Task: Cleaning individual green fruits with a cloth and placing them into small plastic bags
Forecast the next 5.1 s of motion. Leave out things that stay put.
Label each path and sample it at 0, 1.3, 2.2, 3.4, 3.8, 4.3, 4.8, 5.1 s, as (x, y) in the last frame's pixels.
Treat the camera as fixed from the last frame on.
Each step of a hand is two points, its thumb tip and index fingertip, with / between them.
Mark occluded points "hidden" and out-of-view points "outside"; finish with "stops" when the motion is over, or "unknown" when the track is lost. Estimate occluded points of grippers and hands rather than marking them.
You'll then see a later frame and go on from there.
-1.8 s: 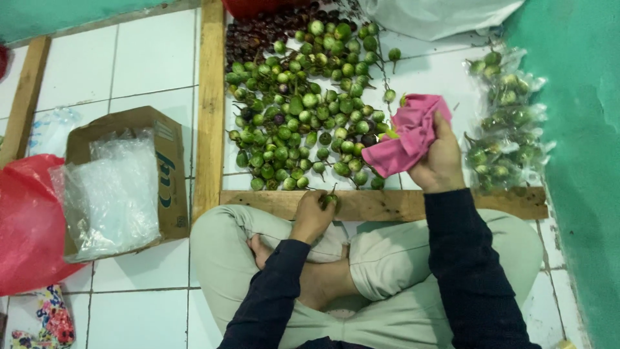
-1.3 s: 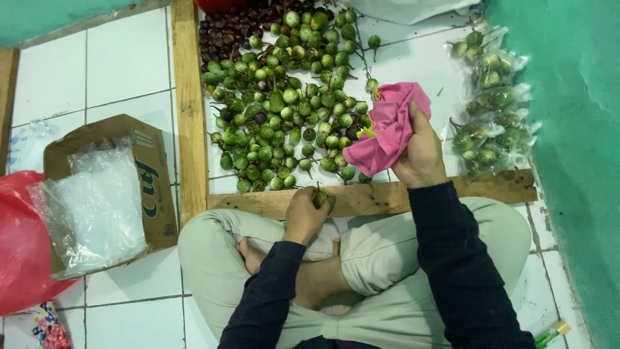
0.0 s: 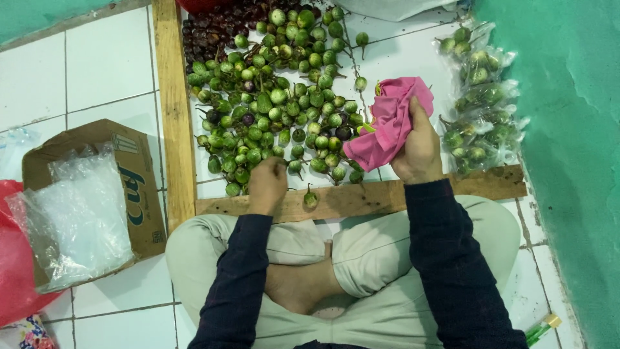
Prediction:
pink cloth: (387, 124) (371, 130) (356, 132) (333, 147) (328, 146) (321, 164) (320, 150) (335, 147)
small green fruit with stem: hidden hidden (294, 149) (316, 150) (310, 145) (313, 146) (305, 152) (317, 161)
left hand: (284, 169)/(284, 166) (312, 168)/(315, 159) (299, 146)/(301, 143) (320, 153)/(318, 145) (315, 153)/(307, 142) (306, 150)/(304, 134) (312, 156)/(305, 139) (320, 169)/(321, 152)
right hand: (416, 91)/(394, 94) (392, 102)/(371, 101) (357, 117)/(353, 128) (329, 139)/(328, 142) (314, 141)/(316, 141) (308, 137)/(308, 149) (303, 149)/(312, 157) (317, 144)/(324, 147)

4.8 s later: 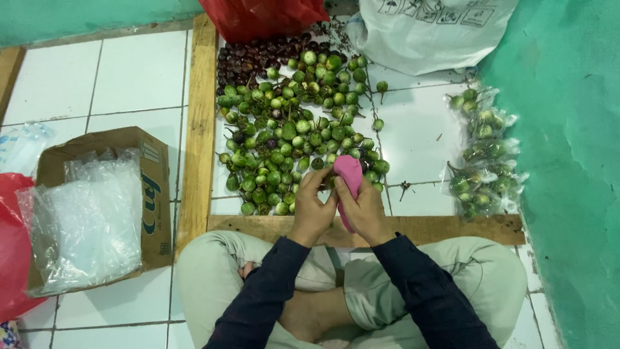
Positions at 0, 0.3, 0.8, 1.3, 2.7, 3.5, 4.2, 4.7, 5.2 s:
pink cloth: (348, 180) (360, 179) (354, 179) (348, 186) (356, 177) (343, 175) (358, 179) (352, 182) (346, 219)
small green fruit with stem: (331, 181) (342, 191) (339, 180) (333, 173) hidden hidden (341, 178) (336, 174) (339, 180)
left hand: (338, 185)/(333, 169) (344, 198)/(346, 182) (346, 188)/(343, 172) (332, 180)/(329, 168) (346, 192)/(353, 183) (338, 190)/(340, 176) (338, 185)/(338, 164) (340, 181)/(338, 167) (331, 177)/(340, 166)
right hand: (333, 178)/(338, 187) (344, 175)/(349, 178) (347, 164)/(337, 172) (336, 179)/(336, 182) (345, 181)/(353, 181) (334, 183)/(337, 171) (349, 173)/(340, 168) (337, 175)/(333, 175) (348, 170)/(328, 179)

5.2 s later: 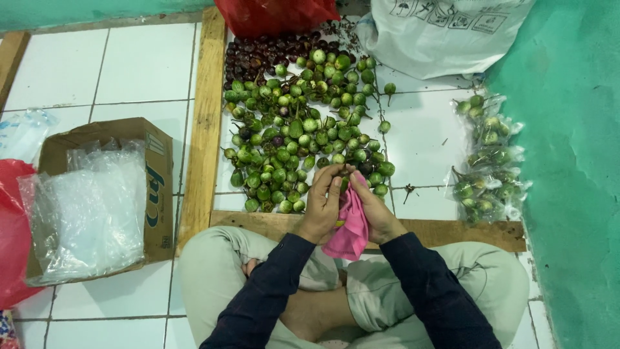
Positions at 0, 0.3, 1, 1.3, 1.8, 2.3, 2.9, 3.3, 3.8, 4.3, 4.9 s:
pink cloth: (349, 221) (349, 220) (352, 179) (359, 186) (355, 192) (350, 194) (337, 248) (354, 207) (365, 210) (329, 212) (383, 205)
small green fruit with stem: (344, 181) (342, 179) hidden hidden hidden (337, 189) (333, 203) (330, 214) (347, 205) (326, 217) (305, 229)
left hand: (336, 178)/(345, 168) (350, 186)/(346, 166) (339, 178)/(334, 166) (348, 189)/(347, 174) (346, 185)/(345, 174) (341, 190)/(340, 180) (335, 206)/(338, 192) (340, 208)/(340, 196) (343, 208)/(347, 200) (325, 199)/(328, 191) (309, 220)/(304, 215)
right hand: (353, 172)/(332, 180) (353, 170)/(329, 174) (341, 181)/(346, 189) (360, 179)/(348, 189) (352, 179)/(344, 195) (347, 190)/(340, 196) (341, 205)/(331, 216) (344, 204)/(341, 205) (366, 185)/(357, 186) (332, 223)/(320, 208) (385, 190)/(382, 184)

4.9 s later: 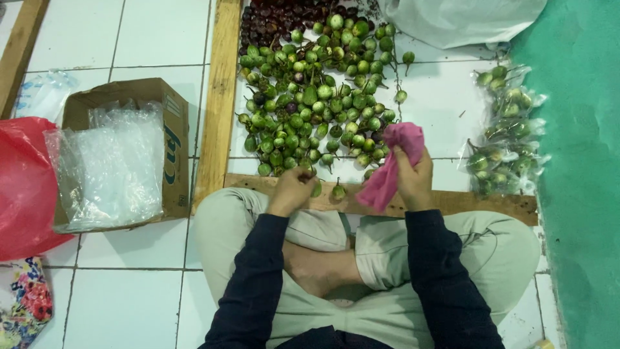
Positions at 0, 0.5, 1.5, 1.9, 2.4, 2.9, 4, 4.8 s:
pink cloth: (393, 163) (397, 161) (391, 161) (348, 163) (362, 174) (360, 174) (352, 162) (359, 182)
small green fruit with stem: (315, 188) (326, 201) (325, 201) (325, 201) hidden hidden hidden hidden
small green fruit with stem: hidden hidden (307, 163) (325, 164) (352, 166) (353, 161) hidden (350, 165)
left hand: (319, 182)/(314, 178) (323, 190)/(317, 188) (317, 159)/(310, 160) (347, 170)/(346, 156) (353, 173)/(351, 159) (356, 169)/(353, 156) (345, 166)/(340, 150) (347, 168)/(343, 152)
right hand: (396, 148)/(394, 143) (397, 149)/(399, 141) (388, 152)/(390, 144) (344, 179)/(346, 155) (357, 156)/(356, 150) (357, 158)/(356, 149) (344, 170)/(347, 146) (358, 159)/(359, 177)

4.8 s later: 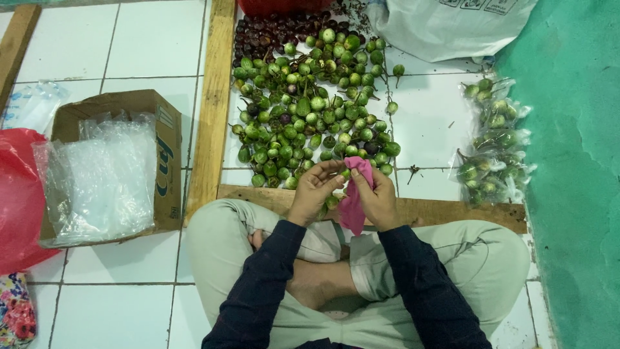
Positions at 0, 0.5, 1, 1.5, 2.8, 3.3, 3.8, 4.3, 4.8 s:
pink cloth: (355, 192) (356, 190) (350, 187) (355, 203) (356, 183) (361, 189) (342, 175) (355, 184) (357, 196)
left hand: (342, 178)/(338, 162) (345, 177)/(341, 160) (341, 177)/(337, 164) (345, 175)/(344, 158) (346, 181)/(342, 160) (343, 177)/(342, 163) (324, 168)/(326, 161) (339, 172)/(337, 171) (336, 173)/(333, 157)
right hand: (354, 170)/(355, 187) (353, 170)/(353, 180) (342, 179)/(344, 174) (355, 167)/(348, 184) (352, 171)/(350, 167) (354, 171)/(354, 171) (338, 190)/(337, 166) (349, 173)/(343, 165) (348, 172)/(347, 188)

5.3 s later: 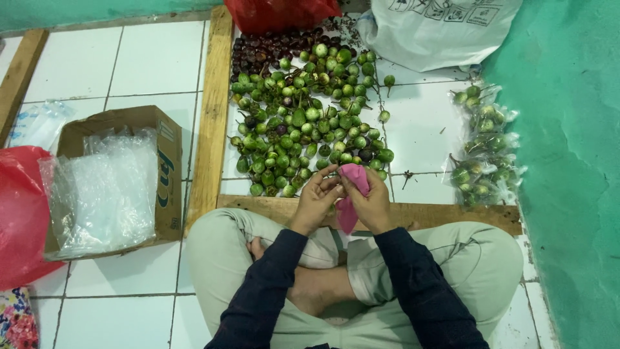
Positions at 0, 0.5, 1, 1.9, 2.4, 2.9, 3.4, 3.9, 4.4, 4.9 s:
pink cloth: (351, 190) (356, 189) (352, 195) (349, 208) (361, 217) stops
small green fruit with stem: (337, 181) (340, 188) hidden hidden hidden hidden hidden hidden (308, 219) (308, 219)
small clear plastic bag: hidden hidden hidden hidden hidden hidden (149, 209) (145, 155) (273, 143) (339, 142)
left hand: (343, 188)/(337, 164) (336, 190)/(334, 171) (309, 193)/(305, 188) (308, 216)/(300, 212) (271, 212)/(268, 201) (145, 219)/(138, 212) (132, 225)/(130, 218) (83, 198)/(119, 181) (231, 114)/(260, 132) (325, 160)/(327, 152)
right hand: (343, 179)/(348, 176) (343, 177)/(347, 172) (340, 198)/(344, 182) (349, 217)/(359, 196) (285, 213)/(283, 204) (146, 219)/(151, 214) (137, 200)/(149, 186) (183, 194)/(169, 188) (313, 188)/(306, 180) (334, 168)/(344, 148)

